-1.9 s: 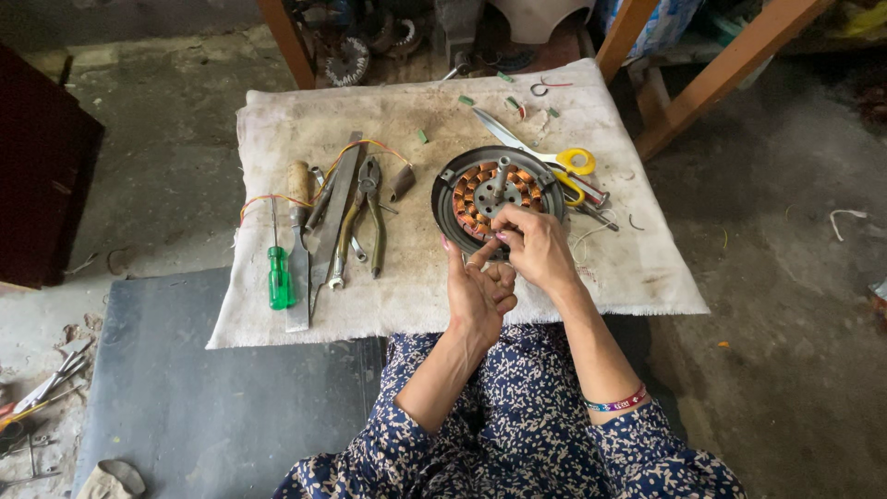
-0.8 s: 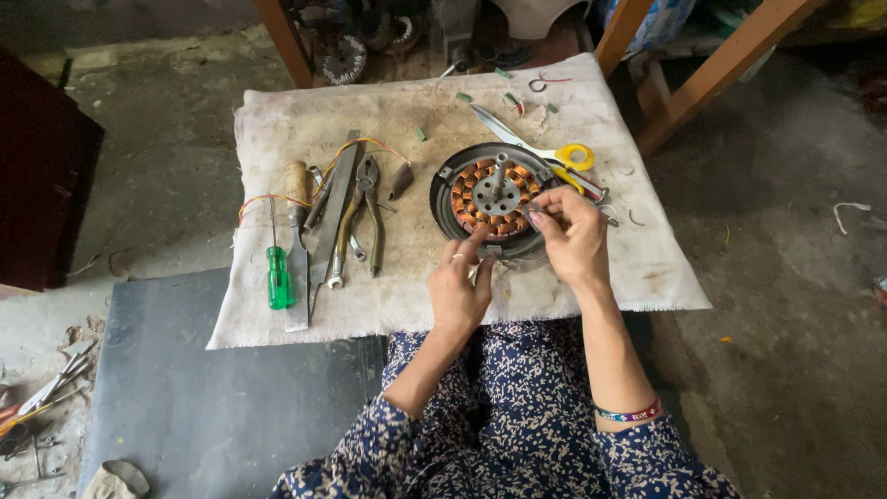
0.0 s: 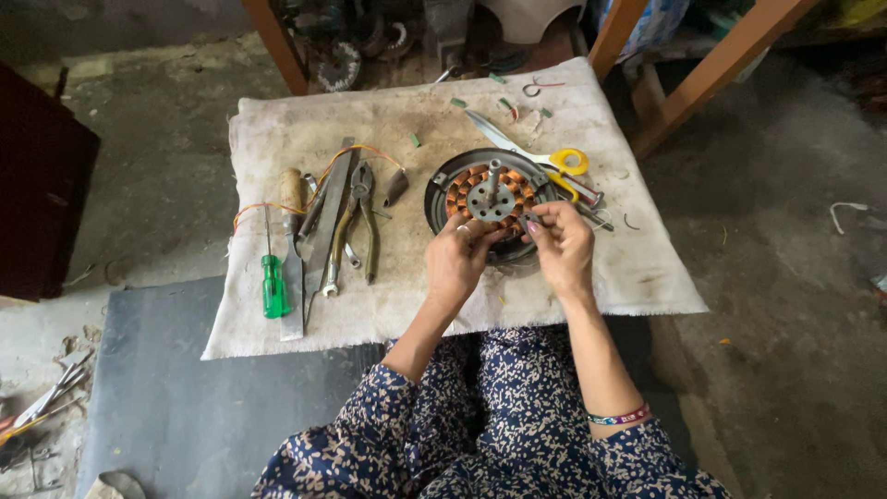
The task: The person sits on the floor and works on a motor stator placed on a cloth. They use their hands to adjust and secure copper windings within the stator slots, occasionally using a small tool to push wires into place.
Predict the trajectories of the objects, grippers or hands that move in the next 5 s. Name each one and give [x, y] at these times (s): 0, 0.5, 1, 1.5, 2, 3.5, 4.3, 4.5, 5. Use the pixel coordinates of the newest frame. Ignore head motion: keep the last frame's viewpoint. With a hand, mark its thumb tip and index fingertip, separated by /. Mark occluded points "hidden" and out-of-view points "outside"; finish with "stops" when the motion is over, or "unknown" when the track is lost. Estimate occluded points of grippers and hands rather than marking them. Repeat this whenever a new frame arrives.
small razor blade: [529, 218] [584, 219] [566, 218] stops
left hand: [498, 234]/[493, 228] [411, 226]/[397, 215] [418, 225]/[415, 236] [421, 223]/[417, 230] [420, 226]/[417, 226] [488, 242]/[471, 206] [481, 239]/[459, 204] [477, 240]/[458, 205] [483, 237]/[462, 203]
right hand: [531, 222]/[535, 208] [584, 218]/[594, 205] [572, 219]/[581, 208] [571, 216]/[580, 206] stops

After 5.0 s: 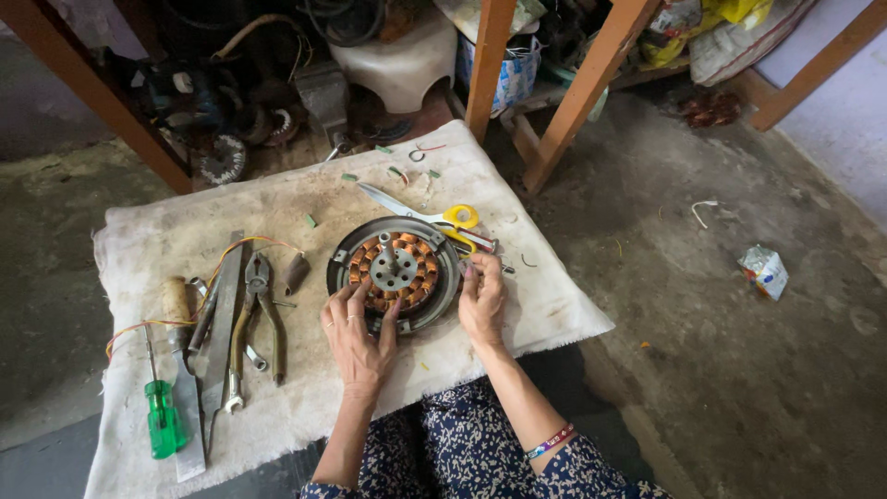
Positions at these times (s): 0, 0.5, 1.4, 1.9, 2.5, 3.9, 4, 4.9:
small razor blade: [466, 266] [469, 266] [467, 267] [468, 265] [468, 264] [467, 265] [470, 265] [416, 294]
left hand: [394, 306]/[365, 280] [396, 306]/[368, 281] [400, 307]/[378, 280] [402, 316]/[379, 294] [411, 306]/[396, 298] [419, 293]/[409, 289] [418, 293]/[409, 288] [409, 309]/[356, 278]
right hand: [471, 269]/[475, 258] [474, 268]/[476, 257] [473, 269]/[476, 256] [474, 267]/[475, 256] [473, 268]/[475, 258] [471, 269]/[477, 256] [469, 268]/[478, 255] [418, 299]/[419, 285]

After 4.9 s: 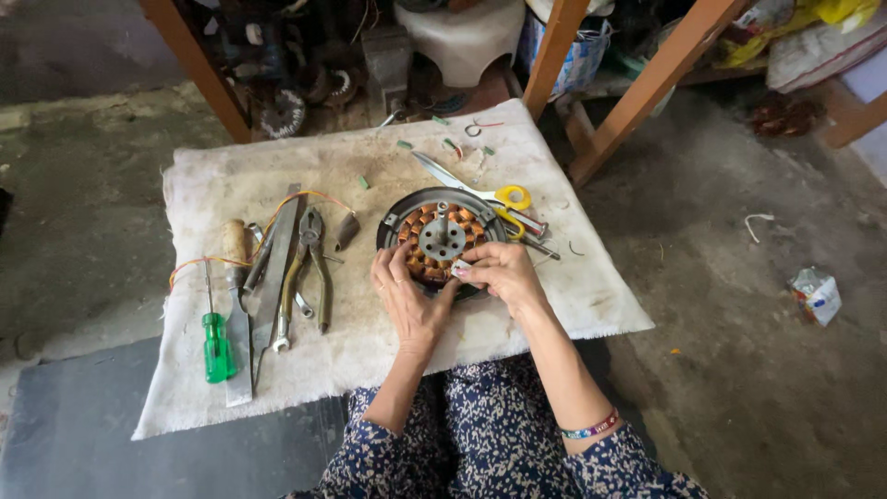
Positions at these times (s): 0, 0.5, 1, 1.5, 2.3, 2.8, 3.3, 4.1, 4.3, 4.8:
right hand: [463, 273]/[464, 259] [465, 272]/[465, 263] [467, 270]/[468, 263] [472, 258]/[472, 250] [468, 273]/[467, 264] [471, 268]/[470, 261] [480, 255]/[479, 247] [467, 266]/[465, 260] [468, 264]/[467, 258] [478, 251]/[477, 244]

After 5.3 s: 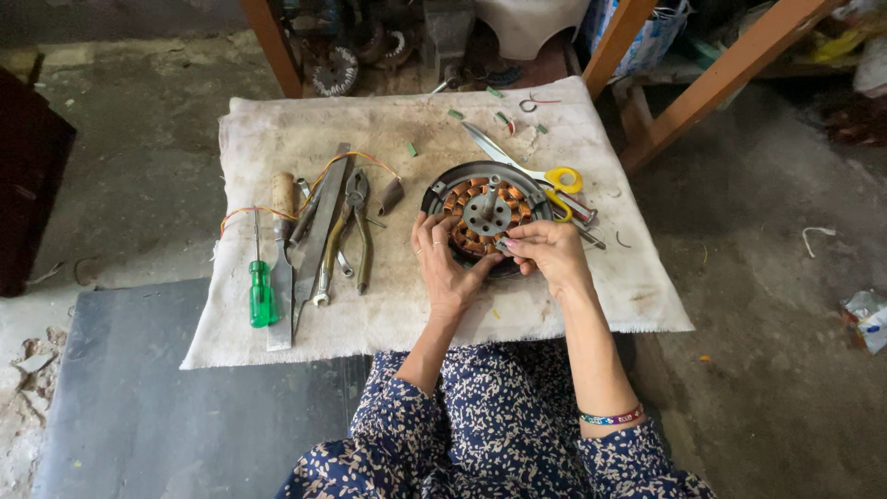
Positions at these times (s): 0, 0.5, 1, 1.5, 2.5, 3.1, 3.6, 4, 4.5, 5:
small razor blade: [503, 245] [506, 243] [516, 231] [503, 246] [505, 243] [514, 232] [504, 248] [502, 246] [503, 243] [525, 226]
right hand: [511, 244]/[510, 236] [512, 242]/[511, 234] [524, 230]/[523, 222] [509, 245]/[508, 234] [511, 241]/[511, 233] [522, 229]/[521, 224] [509, 245]/[509, 235] [509, 243]/[507, 237] [511, 240]/[510, 235] [533, 225]/[533, 218]

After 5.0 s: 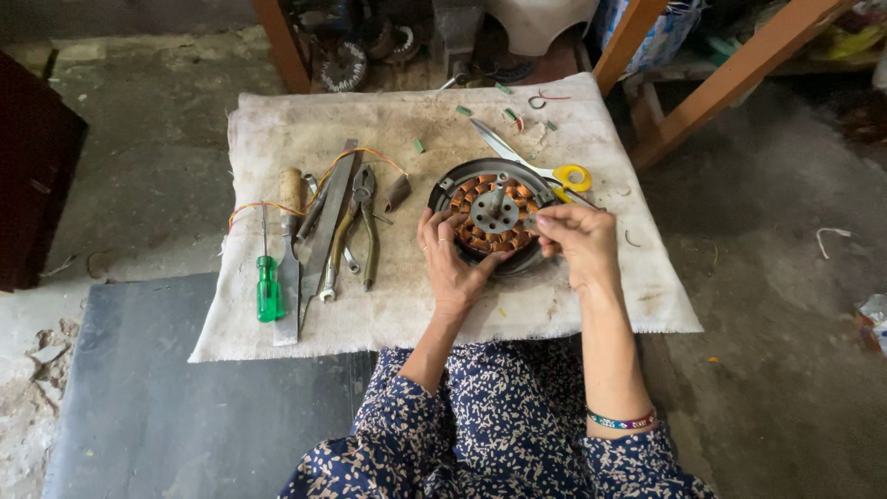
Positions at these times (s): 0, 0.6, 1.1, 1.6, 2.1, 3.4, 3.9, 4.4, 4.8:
small razor blade: [532, 223] [517, 217] [492, 220] [521, 218] [523, 215] [518, 224] [492, 230] [487, 230] [485, 233]
left hand: [507, 255]/[462, 216] [501, 274]/[487, 253] [492, 269]/[463, 228] [477, 261]/[452, 227] [507, 272]/[491, 237] [491, 269]/[483, 240] [467, 248]/[482, 235] [460, 240]/[490, 236] [461, 241]/[491, 241]
right hand: [540, 222]/[540, 216] [523, 222]/[524, 203] [500, 223]/[503, 208] [523, 221]/[530, 211] [524, 221]/[535, 201] [520, 228]/[527, 215] [497, 236]/[500, 222] [490, 235]/[493, 223] [489, 239]/[491, 226]

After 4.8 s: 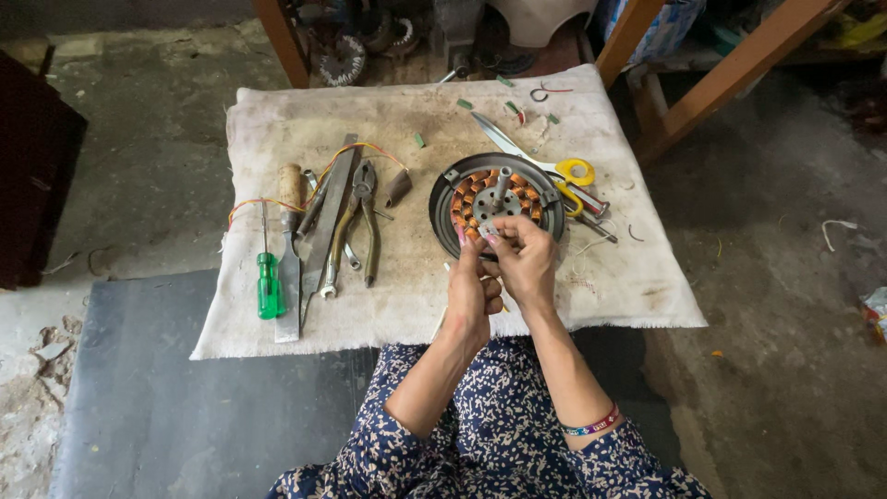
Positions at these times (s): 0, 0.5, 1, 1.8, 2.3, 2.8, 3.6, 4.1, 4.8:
small razor blade: [488, 230] [491, 231] [506, 226] [489, 229] [491, 228] [494, 230] [495, 229] [508, 225] [491, 234]
right hand: [492, 236]/[494, 222] [495, 238]/[495, 225] [511, 227]/[514, 217] [496, 235]/[495, 224] [496, 235]/[498, 225] [499, 235]/[501, 224] [499, 234]/[500, 225] [511, 226]/[514, 216] [494, 237]/[497, 229]

